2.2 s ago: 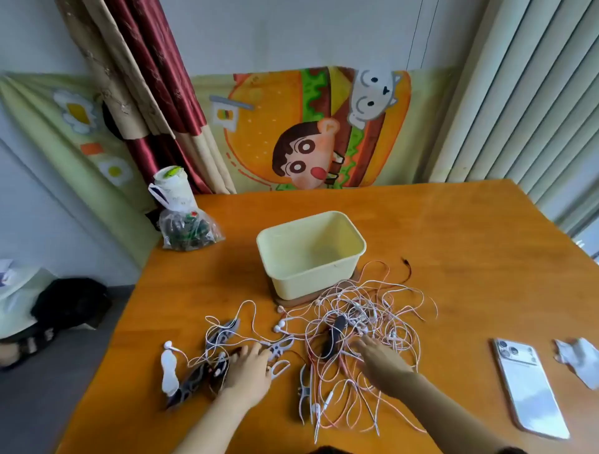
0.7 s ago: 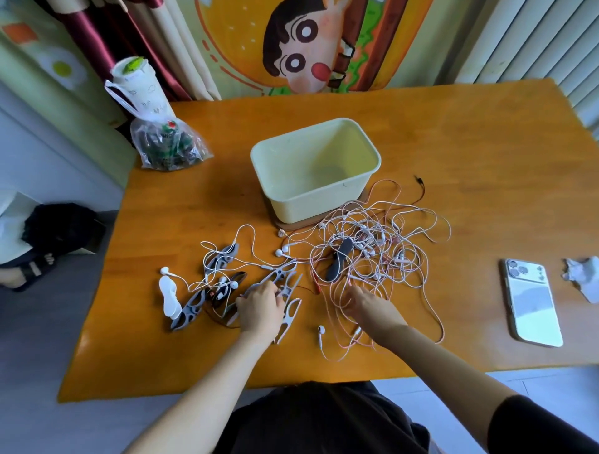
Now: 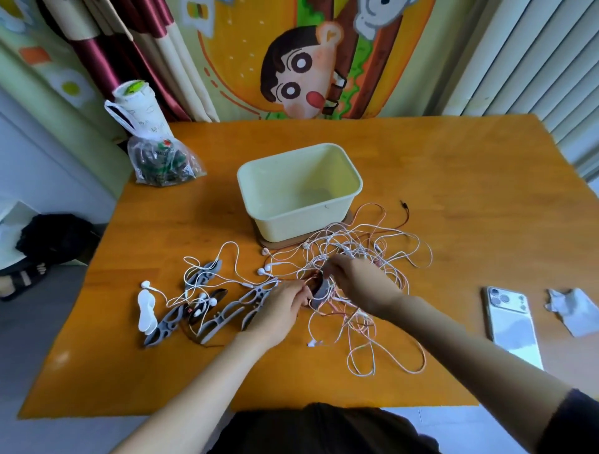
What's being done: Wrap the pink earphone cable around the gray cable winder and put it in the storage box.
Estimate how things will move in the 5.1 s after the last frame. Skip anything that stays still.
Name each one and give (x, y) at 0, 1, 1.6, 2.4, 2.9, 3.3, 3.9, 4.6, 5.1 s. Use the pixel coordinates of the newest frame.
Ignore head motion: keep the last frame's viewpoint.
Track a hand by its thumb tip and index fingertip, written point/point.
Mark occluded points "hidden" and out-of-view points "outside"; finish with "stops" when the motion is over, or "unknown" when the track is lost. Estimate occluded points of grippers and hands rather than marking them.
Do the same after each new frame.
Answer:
pink earphone cable: (342, 290) (347, 268) (366, 225) (356, 254) (358, 223) (363, 219) (349, 227) (383, 244) (353, 240)
left hand: (306, 288)/(311, 299) (345, 179)/(348, 191) (319, 235)/(319, 243) (355, 185)/(354, 186) (322, 210)/(329, 224) (313, 210)/(327, 217) (344, 201)/(350, 211) (307, 243)/(308, 226) (318, 218)/(328, 216)
right hand: (330, 262)/(323, 271) (375, 187)/(361, 145) (424, 104)/(402, 130) (352, 177)/(347, 170) (388, 121)/(384, 131) (430, 111)/(429, 115) (337, 175)/(337, 181) (368, 132)/(366, 153) (352, 221)/(358, 200)

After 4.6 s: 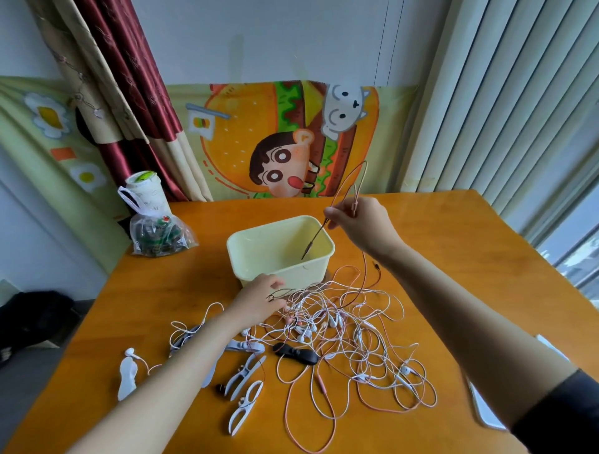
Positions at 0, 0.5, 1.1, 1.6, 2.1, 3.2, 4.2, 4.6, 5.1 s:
pink earphone cable: (346, 290) (325, 291) (341, 294) (336, 312) (352, 297) (363, 286) (361, 282) (365, 282) (357, 299)
tangled white earphones: (337, 328) (337, 328) (337, 328) (337, 328) (337, 328) (332, 325) (328, 328) (326, 332) (326, 332)
left hand: (287, 297)/(288, 283) (295, 274)/(303, 272) (352, 281)/(354, 269) (322, 268)/(330, 282) (285, 277)/(288, 293) (309, 279)/(313, 295) (305, 311)/(308, 326) (339, 219)/(346, 235) (324, 245)/(324, 261)
right hand: (325, 204)/(326, 219) (321, 274)/(326, 257) (334, 233)/(331, 227) (353, 267)/(346, 241) (400, 232)/(390, 240) (421, 200)/(408, 207) (427, 194)/(408, 203) (411, 250)/(397, 233) (357, 230)/(347, 242)

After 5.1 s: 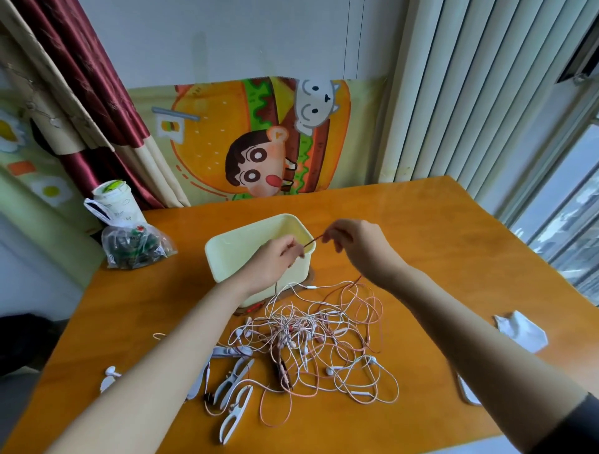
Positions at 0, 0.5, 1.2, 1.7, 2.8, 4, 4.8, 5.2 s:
pink earphone cable: (337, 295) (356, 281) (341, 311) (349, 302) (352, 300) (347, 300) (347, 307) (352, 311)
tangled white earphones: (304, 337) (305, 319) (297, 326) (297, 325) (293, 329) (291, 335) (290, 327) (290, 327)
black cable winder: (281, 368) (275, 327) stops
left hand: (300, 244)/(302, 259) (279, 191)/(292, 208) (326, 238)/(327, 255) (279, 292)/(282, 307) (283, 278)/(288, 290) (305, 282)/(315, 298) (296, 236)/(308, 245) (323, 264)/(329, 278)
right hand: (332, 225)/(323, 238) (395, 196)/(381, 205) (339, 230)/(328, 202) (375, 195)/(368, 212) (357, 229)/(353, 237) (324, 237)/(321, 247) (351, 304)/(371, 315) (311, 266)/(310, 259)

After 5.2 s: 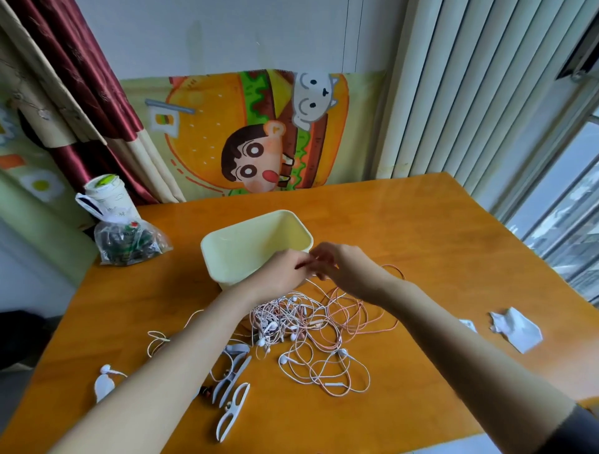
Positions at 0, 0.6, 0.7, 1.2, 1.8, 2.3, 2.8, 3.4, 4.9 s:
pink earphone cable: (351, 309) (362, 297) (361, 297) (358, 308) (356, 282) (348, 297) (329, 307) (315, 302) (322, 303)
tangled white earphones: (288, 326) (288, 317) (291, 306) (292, 328) (294, 333) (255, 289) (261, 302) (280, 317) (258, 306)
left hand: (321, 261)/(327, 276) (281, 240)/(290, 253) (275, 194)/(292, 206) (286, 202)/(306, 210) (293, 294)/(300, 309) (246, 216)/(259, 226) (276, 236)/(287, 246) (285, 303)/(277, 293) (274, 282)/(270, 284)
right hand: (309, 263)/(308, 257) (395, 210)/(385, 214) (386, 213)/(379, 220) (322, 247)/(322, 239) (321, 202)/(315, 217) (348, 262)/(354, 279) (327, 267)/(351, 233) (280, 241)/(277, 257) (255, 307)/(275, 283)

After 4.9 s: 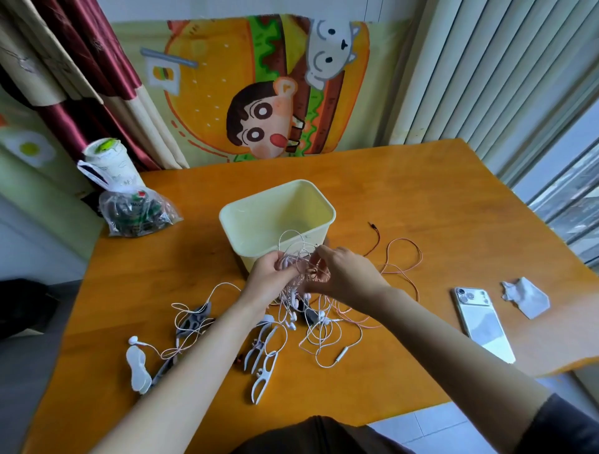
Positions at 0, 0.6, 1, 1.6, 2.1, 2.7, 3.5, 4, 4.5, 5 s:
pink earphone cable: (360, 281) (343, 280) (342, 277) (349, 292) (346, 288) (350, 276) (348, 276) (346, 290) stops
tangled white earphones: (299, 286) (297, 290) (291, 291) (294, 289) (301, 299) (305, 291) (298, 296) (299, 299) (295, 303) (300, 304)
left hand: (310, 260)/(303, 260) (279, 282)/(279, 270) (271, 281)/(279, 273) (288, 284)/(286, 266) (292, 290)/(291, 269) (300, 281)/(299, 274) (288, 252)/(288, 270) (298, 258)/(296, 270) (297, 267)/(295, 279) (282, 286)/(274, 296)
right hand: (294, 285)/(310, 260) (333, 235)/(332, 236) (342, 235)/(345, 240) (312, 269)/(321, 268) (306, 248)/(307, 254) (324, 218)/(320, 226) (339, 222)/(339, 232) (296, 257)/(299, 266) (295, 262)/(294, 267) (303, 230)/(303, 244)

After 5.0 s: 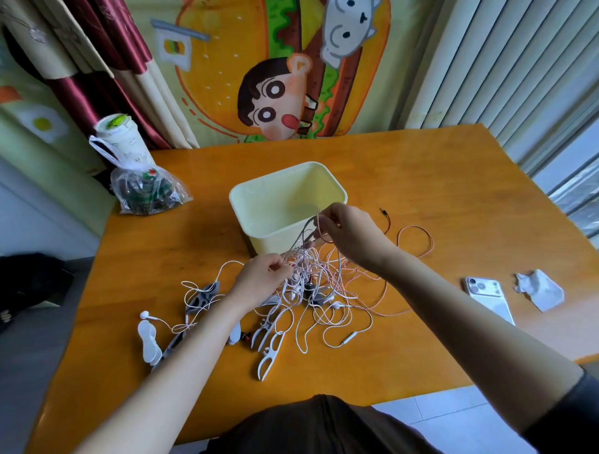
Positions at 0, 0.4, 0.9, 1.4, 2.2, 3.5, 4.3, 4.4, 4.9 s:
tangled white earphones: (309, 286) (311, 286) (314, 291) (304, 293) (291, 296) (304, 291) stops
left hand: (291, 267)/(283, 277) (317, 248)/(308, 244) (318, 256)/(312, 258) (304, 253)/(306, 249) (286, 245)/(294, 258) (299, 266)/(289, 254) (299, 275)/(296, 254) (306, 266)/(310, 245) (312, 249)/(305, 253)
right hand: (315, 211)/(314, 226) (320, 218)/(320, 229) (314, 220)/(314, 231) (319, 225)/(320, 231) (316, 240)/(321, 261) (344, 221)/(347, 230) (311, 242)/(316, 254) (311, 241)/(310, 253) (316, 233)/(318, 246)

